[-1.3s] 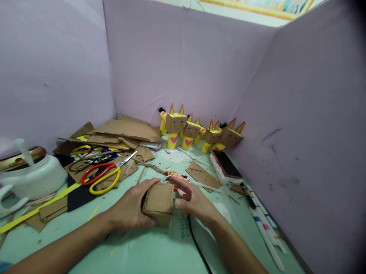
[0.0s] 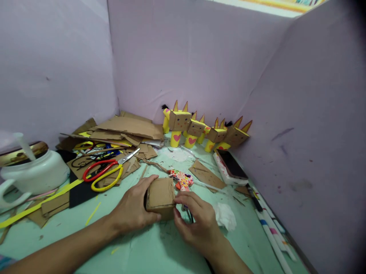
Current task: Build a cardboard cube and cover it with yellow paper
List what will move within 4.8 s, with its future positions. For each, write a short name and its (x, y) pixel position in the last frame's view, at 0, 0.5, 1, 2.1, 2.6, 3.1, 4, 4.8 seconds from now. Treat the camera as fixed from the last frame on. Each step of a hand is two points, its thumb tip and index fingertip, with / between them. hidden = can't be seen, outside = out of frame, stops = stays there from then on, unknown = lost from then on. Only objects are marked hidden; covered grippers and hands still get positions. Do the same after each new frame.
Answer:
small cardboard cube: (161, 199) (161, 198) (161, 199) (169, 195) (170, 196) (168, 196) (166, 196) (165, 200)
left hand: (157, 213)/(158, 177) (160, 212)/(159, 178) (158, 213)/(159, 179) (167, 204)/(183, 200) (168, 205)/(180, 205) (167, 204)/(179, 205) (167, 207)/(174, 206) (168, 209)/(175, 206)
right hand: (179, 209)/(174, 204) (178, 207)/(173, 206) (178, 208)/(174, 208) (178, 208)/(174, 205) (194, 206)/(187, 199) (226, 199)/(224, 193) (215, 180)/(214, 179) (179, 211)/(174, 208)

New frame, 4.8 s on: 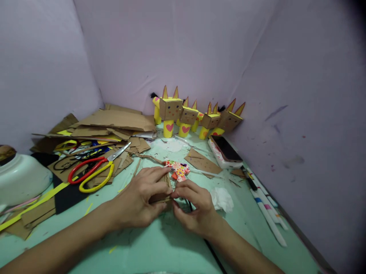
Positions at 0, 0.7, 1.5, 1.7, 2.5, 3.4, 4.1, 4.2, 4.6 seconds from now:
left hand: (164, 202)/(171, 198) (166, 200)/(170, 201) (171, 189)/(167, 200) (174, 187)/(165, 194) (171, 189)/(171, 174) (170, 190)/(174, 175) (170, 190)/(175, 171) (170, 190)/(175, 170) (170, 189)/(173, 184)
right hand: (175, 202)/(170, 201) (172, 201)/(174, 195) (173, 201)/(176, 206) (174, 200)/(176, 205) (174, 200)/(175, 207) (174, 199)/(173, 210) stops

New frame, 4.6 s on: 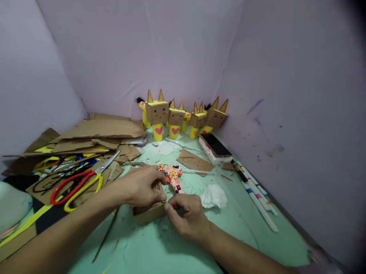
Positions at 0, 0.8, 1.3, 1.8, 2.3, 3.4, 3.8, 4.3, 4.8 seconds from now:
small cardboard cube: (150, 204) (145, 206) (147, 196) (150, 214) (152, 209) (154, 202) stops
left hand: (163, 195)/(166, 189) (159, 181)/(149, 189) (148, 174)/(148, 181) (149, 197)/(161, 180) (145, 203)/(157, 176) (151, 207)/(151, 180) (150, 209)/(150, 182) (148, 205)/(154, 180) (149, 207)/(153, 183)
right hand: (168, 205)/(169, 217) (164, 202)/(158, 193) (143, 210)/(148, 178) (166, 217)/(156, 192) (162, 209)/(152, 193) (160, 210)/(157, 204) (160, 212)/(156, 207) (160, 205)/(158, 199) (161, 211)/(156, 205)

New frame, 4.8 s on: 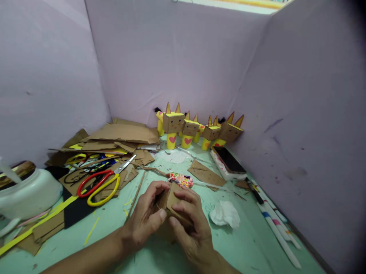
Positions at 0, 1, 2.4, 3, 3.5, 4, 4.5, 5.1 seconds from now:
small cardboard cube: (170, 209) (169, 209) (155, 197) (155, 199) (155, 199) (155, 199) (157, 198) (158, 198)
colorful patterned hot glue gun: (182, 180) (182, 180) (201, 199) (192, 210) (191, 209) (191, 209) (186, 172) (184, 178)
left hand: (165, 212)/(169, 189) (164, 205)/(168, 187) (153, 194)/(158, 177) (157, 197)/(160, 179) stops
right hand: (175, 218)/(173, 211) (170, 219)/(169, 204) (200, 216)/(189, 214) (192, 227)/(186, 217) (189, 224)/(186, 216) (190, 226)/(185, 219) (185, 179)/(189, 187) (167, 214)/(171, 178)

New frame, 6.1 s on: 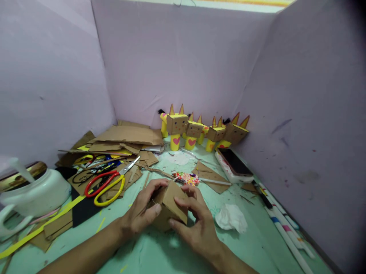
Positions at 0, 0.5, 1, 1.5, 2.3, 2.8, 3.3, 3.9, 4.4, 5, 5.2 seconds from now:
right hand: (171, 219)/(175, 202) (171, 221)/(174, 204) (176, 217)/(173, 207) stops

